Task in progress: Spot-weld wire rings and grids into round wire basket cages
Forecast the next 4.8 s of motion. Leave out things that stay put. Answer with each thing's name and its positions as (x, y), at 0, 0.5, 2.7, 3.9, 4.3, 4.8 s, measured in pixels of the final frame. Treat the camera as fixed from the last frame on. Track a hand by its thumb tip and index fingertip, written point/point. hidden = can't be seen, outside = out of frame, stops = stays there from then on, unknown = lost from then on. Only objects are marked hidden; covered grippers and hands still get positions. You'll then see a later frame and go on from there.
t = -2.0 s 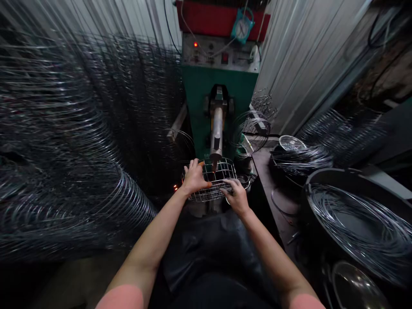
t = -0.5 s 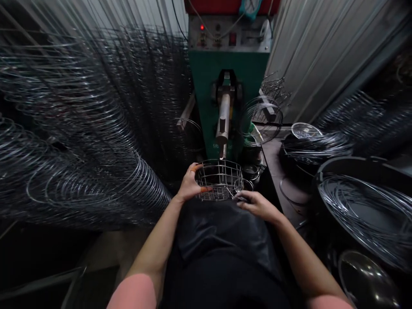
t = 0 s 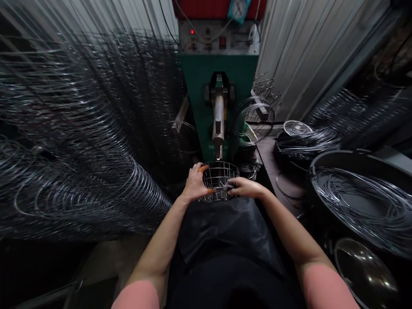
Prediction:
round wire basket cage: (218, 181) (220, 180) (216, 162) (218, 183) (221, 183) (216, 183)
left hand: (215, 191)/(208, 168) (216, 188)/(210, 166) (208, 176)/(192, 159) (213, 193)/(211, 169) (215, 192)/(215, 169) (212, 191)/(210, 168)
right hand: (228, 193)/(223, 193) (220, 188)/(215, 183) (254, 204)/(254, 203) (227, 194)/(223, 190) (223, 187)/(219, 183) (221, 192)/(214, 187)

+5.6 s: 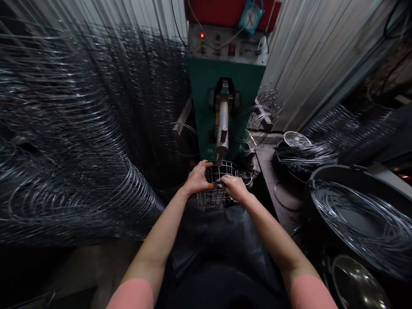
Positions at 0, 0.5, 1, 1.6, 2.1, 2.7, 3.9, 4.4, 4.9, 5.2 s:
round wire basket cage: (216, 183) (216, 177) (216, 173) (217, 176) (219, 189) (216, 182) (189, 244) outside (25, 218) (19, 209)
round wire grid jig: hidden hidden hidden hidden hidden (217, 185) (229, 197) (231, 221) (237, 245) (223, 251)
left hand: (215, 187)/(213, 165) (214, 177)/(212, 159) (214, 173)/(209, 154) (214, 174)/(209, 157) (215, 186)/(212, 166) (214, 159)/(209, 163) (187, 205)/(190, 209) unknown
right hand: (222, 186)/(215, 182) (221, 176)/(215, 172) (234, 216)/(233, 213) (232, 223)/(231, 224) (235, 241)/(235, 245) (227, 161)/(226, 163) (229, 168)/(233, 172) (243, 187)/(245, 189) (247, 207)/(246, 207) (268, 212)/(263, 212)

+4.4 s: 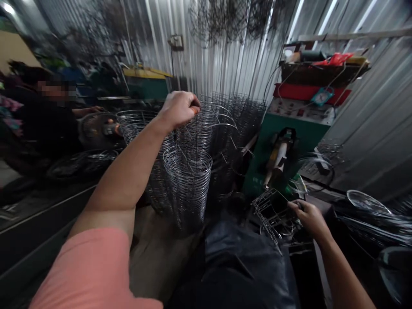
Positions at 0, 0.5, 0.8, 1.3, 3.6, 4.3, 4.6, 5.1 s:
round wire basket cage: (205, 137) (190, 165) (191, 160) hidden hidden hidden hidden hidden
round wire grid jig: (276, 216) (279, 225) (270, 221) (260, 251) (255, 238) (248, 244) stops
plain wire ring: hidden hidden hidden hidden (324, 242) (248, 248) stops
left hand: (198, 110)/(200, 109) (206, 164)/(207, 166) (229, 186)/(230, 178) (247, 224)/(242, 211) (235, 158)/(236, 154) unknown
right hand: (289, 203)/(289, 209) (289, 216)/(287, 221) (308, 227)/(303, 231) (286, 277)/(286, 285) (380, 249)/(374, 245) (279, 237)/(278, 237) (278, 246)/(276, 243) (276, 246)/(274, 241)

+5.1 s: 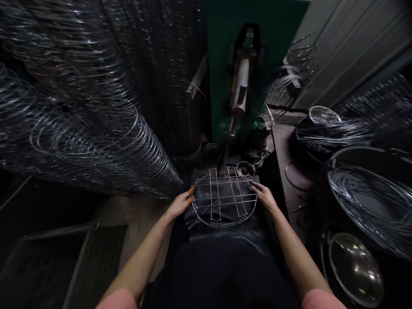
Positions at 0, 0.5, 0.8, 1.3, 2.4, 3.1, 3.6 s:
round wire grid jig: (224, 197) (223, 198) (223, 198) (226, 203) (224, 202) (224, 202) (223, 206)
wire ring with crossbars: hidden hidden hidden (170, 165) (224, 201) (225, 201) (228, 207)
left hand: (196, 197)/(196, 188) (201, 218)/(196, 188) (203, 218)/(195, 188) (156, 173)/(155, 165) (199, 186)/(198, 176) (201, 190)/(201, 178) (198, 201)/(194, 181)
right hand: (250, 187)/(248, 182) (252, 197)/(251, 189) (252, 195)/(251, 189) (267, 198)/(264, 191) (256, 191)/(252, 184) (257, 191)/(252, 184) (257, 199)/(253, 190)

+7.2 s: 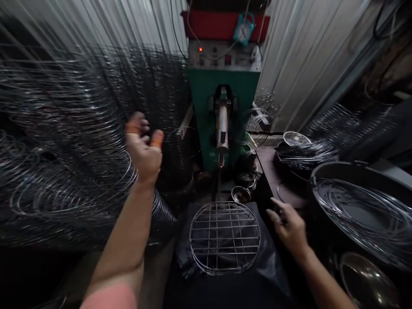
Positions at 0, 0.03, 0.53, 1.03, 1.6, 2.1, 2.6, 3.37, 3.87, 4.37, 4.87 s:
round wire grid jig: (225, 237) (225, 237) (222, 228) (220, 230) (223, 236) (220, 232) stops
wire ring with crossbars: (225, 234) (225, 234) (222, 226) (220, 227) (223, 234) (220, 230) stops
wire ring with crossbars: hidden hidden (185, 142) (171, 147) (217, 228) (218, 227) (167, 151) (188, 153) stops
plain wire ring: hidden hidden hidden hidden hidden hidden hidden hidden (253, 133) (260, 132) (262, 205)
left hand: (165, 136)/(151, 120) (165, 136)/(151, 120) (173, 131)/(174, 130) (143, 142)/(147, 138) (179, 223)/(181, 218) (184, 222)/(185, 215) (137, 173)/(141, 170) (171, 185)/(175, 181) (192, 224)/(190, 214) unknown
right hand: (266, 214)/(266, 201) (266, 214)/(266, 201) (248, 212)/(245, 207) (254, 207)/(249, 202) (263, 219)/(253, 209) (254, 216)/(249, 207) (259, 218)/(253, 206) (262, 217)/(258, 216) (261, 133)/(260, 127) (275, 113)/(271, 112) (296, 178)/(289, 174)

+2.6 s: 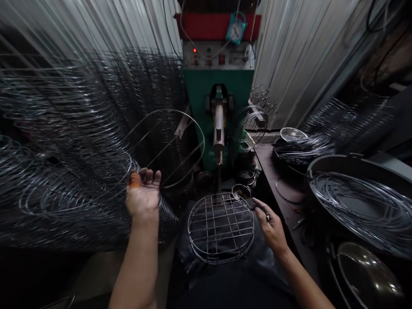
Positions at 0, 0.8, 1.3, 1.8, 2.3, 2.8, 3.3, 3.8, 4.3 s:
wire ring with crossbars: (165, 149) (185, 150) stops
plain wire ring: hidden hidden (249, 130) (256, 128) (259, 198) (220, 228) stops
left hand: (138, 171)/(142, 169) (172, 184)/(176, 180) (193, 220)/(191, 210) unknown
right hand: (256, 209)/(251, 199) (261, 210)/(257, 210) (257, 129)/(255, 123) (269, 109)/(265, 108) (290, 170)/(284, 167) (247, 207)/(243, 204) (248, 211)/(242, 204) (249, 218)/(246, 209) (249, 220)/(246, 210)

